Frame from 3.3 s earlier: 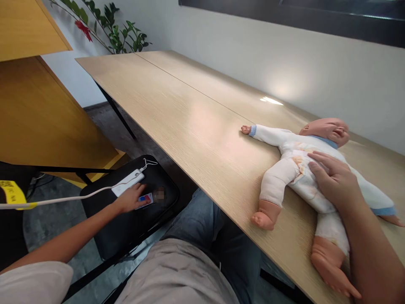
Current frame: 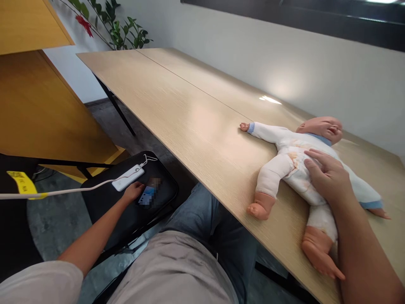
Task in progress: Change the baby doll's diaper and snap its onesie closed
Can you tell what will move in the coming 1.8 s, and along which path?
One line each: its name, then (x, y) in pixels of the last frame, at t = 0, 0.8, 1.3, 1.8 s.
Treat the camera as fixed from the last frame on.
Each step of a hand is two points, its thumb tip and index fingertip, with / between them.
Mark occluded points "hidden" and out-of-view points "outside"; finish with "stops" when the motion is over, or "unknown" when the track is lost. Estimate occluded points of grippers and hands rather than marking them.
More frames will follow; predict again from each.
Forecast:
left hand: (147, 185)/(144, 186) (152, 190)/(145, 185) (157, 191)/(145, 182) (158, 189)/(150, 179)

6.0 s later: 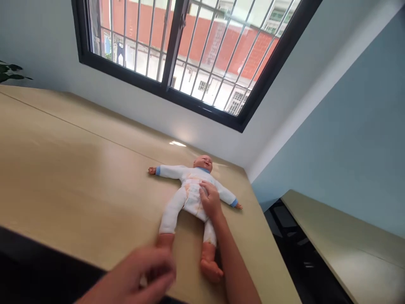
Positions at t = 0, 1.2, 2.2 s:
left hand: (166, 270)/(164, 281) (190, 200)/(205, 197) (173, 174)/(171, 172)
right hand: (202, 188)/(198, 184) (208, 185)/(208, 191) (227, 188)/(226, 192)

